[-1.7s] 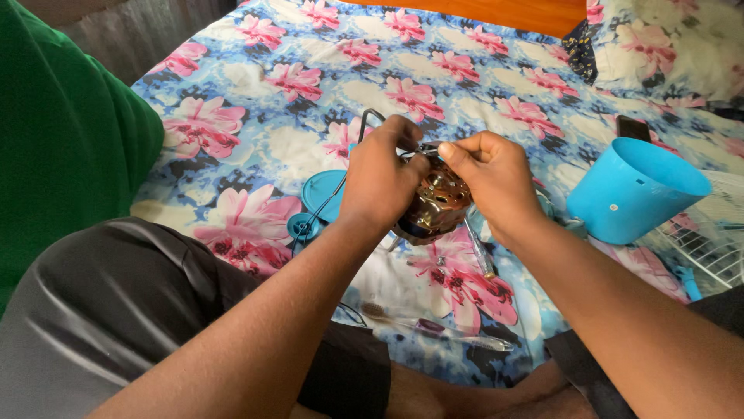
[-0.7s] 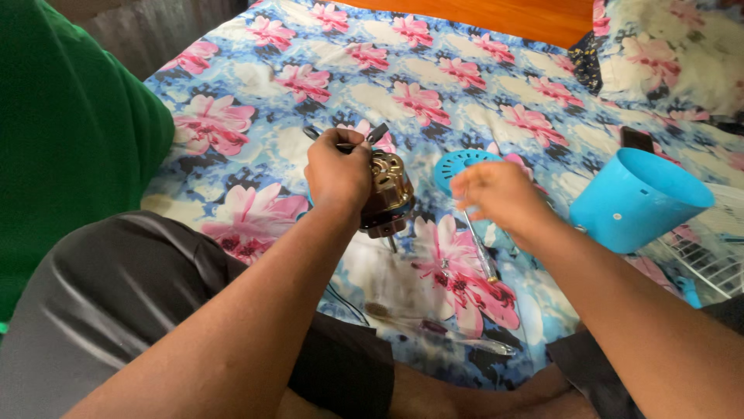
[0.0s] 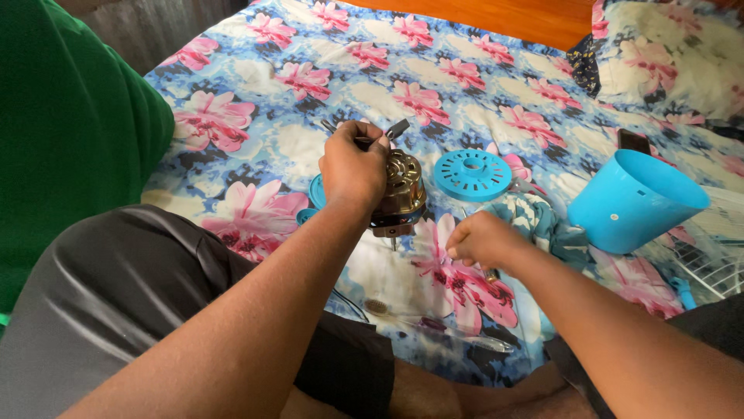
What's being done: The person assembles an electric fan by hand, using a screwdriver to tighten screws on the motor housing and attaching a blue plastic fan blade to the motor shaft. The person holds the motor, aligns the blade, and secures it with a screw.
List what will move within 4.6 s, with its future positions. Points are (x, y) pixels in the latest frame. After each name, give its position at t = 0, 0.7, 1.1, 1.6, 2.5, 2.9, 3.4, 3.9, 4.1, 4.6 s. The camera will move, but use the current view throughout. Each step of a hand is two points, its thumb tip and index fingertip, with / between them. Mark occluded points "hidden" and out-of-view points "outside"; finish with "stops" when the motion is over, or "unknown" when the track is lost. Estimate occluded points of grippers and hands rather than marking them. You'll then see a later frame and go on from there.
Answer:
clear-handled screwdriver: (489, 272) (489, 272) (489, 272) (489, 272) (489, 272) (489, 272) (489, 272) (526, 213) (533, 202) (535, 209)
teal patterned cloth: (535, 223) (535, 223) (535, 223) (535, 223) (535, 223) (535, 223) (541, 208) (577, 232) (580, 229) (567, 218)
blue cylindrical motor housing: (636, 201) (636, 201) (636, 201) (636, 201) (636, 201) (636, 201) (636, 201) (636, 201) (636, 201) (657, 187)
right hand: (453, 256)/(452, 252) (454, 261)/(454, 251) (452, 268)/(450, 259) (429, 253)/(425, 243) (459, 234)/(455, 230) (472, 238)/(454, 238) (488, 235)/(486, 232) (565, 211)/(571, 210) (575, 202)/(583, 199) (553, 220)/(574, 211)

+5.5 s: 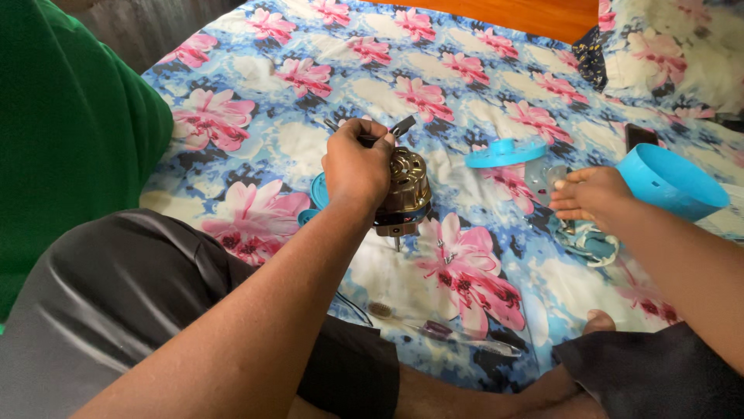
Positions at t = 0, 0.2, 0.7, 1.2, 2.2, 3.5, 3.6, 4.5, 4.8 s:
metal fan motor with wires: (403, 190) (404, 191) (400, 190) (399, 189) (390, 188) (364, 193) (365, 182) (169, 61) (182, 65)
blue slotted round cover: (507, 155) (498, 148) (424, 144) stops
blue solid round cap: (320, 191) (320, 191) (320, 191) (320, 191) (320, 191) hidden hidden (362, 151) (438, 84)
clear-handled screwdriver: (541, 189) (541, 184) (544, 200) (536, 205) (460, 176) stops
teal patterned cloth: (584, 236) (584, 236) (584, 236) (584, 236) (601, 250) (593, 223) stops
flat metal bracket: (542, 178) (518, 166) (457, 136) (393, 105) stops
left hand: (389, 139)/(382, 140) (390, 139)/(384, 138) (386, 138)/(378, 136) (386, 140)/(378, 138) (373, 141)/(367, 141) (345, 143)/(342, 142) (335, 137)/(338, 139) (151, 32)/(156, 22) (153, 67)/(173, 27)
right hand: (558, 186)/(562, 183) (539, 175)/(538, 170) (552, 200)/(545, 205) (533, 214)/(543, 221) (580, 234)/(583, 233) (359, 240)/(363, 223) (364, 231)/(368, 214) (382, 152)/(384, 139) (478, 82)/(476, 78)

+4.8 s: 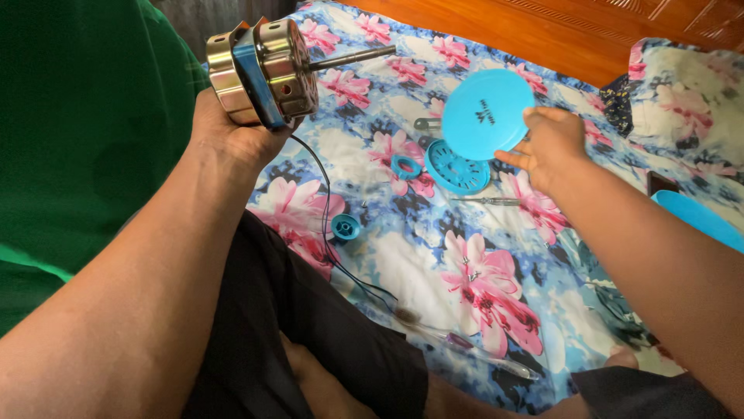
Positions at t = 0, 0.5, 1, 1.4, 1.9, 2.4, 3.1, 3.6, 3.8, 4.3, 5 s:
metal fan motor with wires: (260, 73) (271, 87) (273, 86) (281, 87) (285, 96) (299, 106) (302, 109) stops
blue solid round cap: (487, 114) (481, 108) (414, 191) stops
left hand: (236, 72)/(260, 40) (248, 81)/(267, 49) (256, 96)/(274, 69) (259, 91)/(274, 69) (266, 95)/(283, 72) (279, 99)/(297, 76) (282, 105)/(302, 82) (285, 101)/(301, 79) (284, 101)/(302, 81) (283, 102)/(303, 81) (285, 112)/(305, 90)
right hand: (525, 116)/(522, 112) (511, 105)/(510, 106) (419, 212)/(423, 205) (368, 216)/(359, 209) (484, 247)/(475, 243) (468, 266)/(466, 264) (490, 260)/(487, 257) (473, 260)/(472, 256) (467, 267)/(460, 257) (463, 249)/(455, 246) (570, 246)/(565, 238)

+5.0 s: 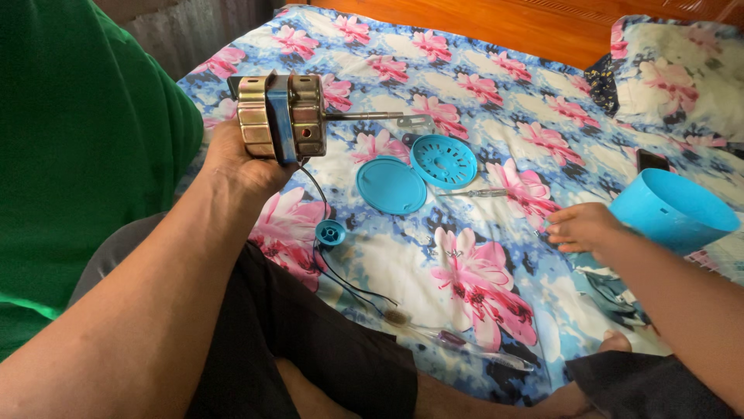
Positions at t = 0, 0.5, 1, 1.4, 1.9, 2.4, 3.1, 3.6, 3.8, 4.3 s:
metal fan motor with wires: (281, 116) (283, 119) (285, 117) (290, 123) (290, 124) (367, 166) (434, 220) (456, 236) (463, 238) (468, 238)
small metal screw: hidden hidden hidden hidden hidden hidden hidden (489, 138) (483, 146) (483, 177)
left hand: (260, 118)/(278, 94) (262, 111)/(282, 87) (265, 114)/(284, 90) (272, 114)/(289, 90) (273, 116)/(287, 94) (333, 135)/(353, 131) (443, 173)/(435, 163) (477, 186)/(469, 172) stops
right hand: (556, 229)/(551, 221) (468, 241)/(459, 233) (438, 249)/(438, 242) (463, 233)/(458, 231) (473, 213)/(472, 214) (452, 156)/(444, 170) (487, 157)/(476, 163) (500, 134)/(488, 134) (499, 147)/(488, 143) (495, 177)/(491, 171)

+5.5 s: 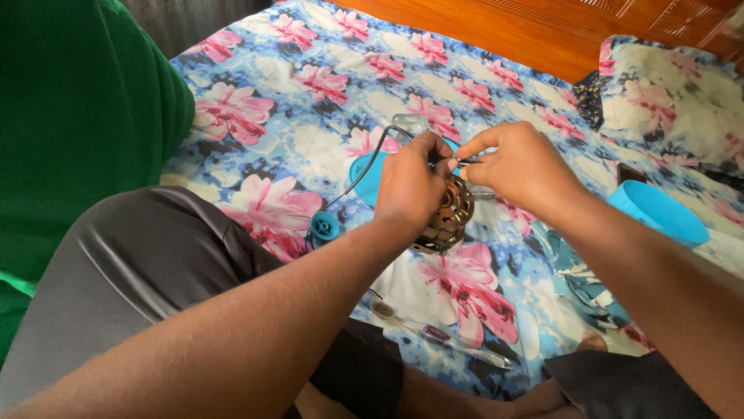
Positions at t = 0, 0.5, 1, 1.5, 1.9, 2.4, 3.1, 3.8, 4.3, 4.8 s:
metal fan motor with wires: (444, 215) (442, 211) (443, 211) (439, 207) (438, 205) (434, 201) (440, 198) (455, 200) stops
small metal screw: (458, 162) (454, 158) (452, 154) (444, 149) (446, 151) (439, 156) (449, 155) (460, 162) hidden hidden
left hand: (455, 159)/(445, 153) (445, 154)/(442, 154) (442, 155)/(442, 152) (430, 147)/(422, 124) (423, 140)/(413, 103) (404, 131)/(400, 128) (426, 147)/(438, 131) (442, 153)/(443, 151) stops
right hand: (465, 174)/(462, 160) (463, 164)/(457, 151) (461, 160)/(456, 147) (451, 156)/(444, 144) (453, 153)/(450, 145) (451, 161)/(447, 148) (461, 162)/(457, 153) (477, 173)/(467, 159) (474, 162)/(468, 156) (461, 157)/(464, 152)

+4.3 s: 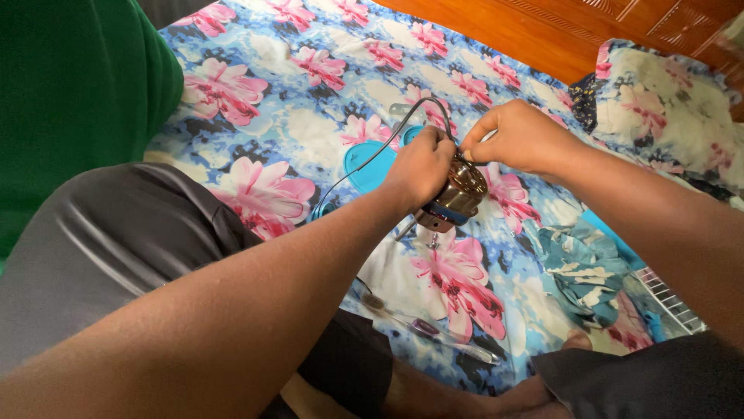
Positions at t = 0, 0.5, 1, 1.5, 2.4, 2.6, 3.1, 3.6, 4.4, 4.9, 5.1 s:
metal fan motor with wires: (453, 194) (452, 194) (453, 196) (446, 194) (444, 193) (439, 193) (435, 195) (435, 195) (439, 197) stops
clear-handled screwdriver: hidden hidden hidden hidden (481, 207) (504, 149) (501, 114) (489, 100) (497, 91) (495, 99) (495, 108)
left hand: (448, 142)/(446, 142) (445, 142)/(442, 143) (453, 155)/(445, 154) (446, 150)/(446, 157) (438, 147)/(440, 159) (436, 149)/(437, 161) (432, 150)/(434, 161) (432, 144)/(436, 160) (440, 147)/(438, 162) stops
right hand: (473, 157)/(468, 151) (461, 151)/(464, 146) (480, 161)/(460, 152) (486, 161)/(456, 148) (483, 209)/(487, 201) (533, 148)/(519, 145) (537, 102)/(518, 96) (507, 75)/(508, 63) (491, 76)/(479, 70) (493, 91)/(495, 79) (496, 81)/(513, 92)

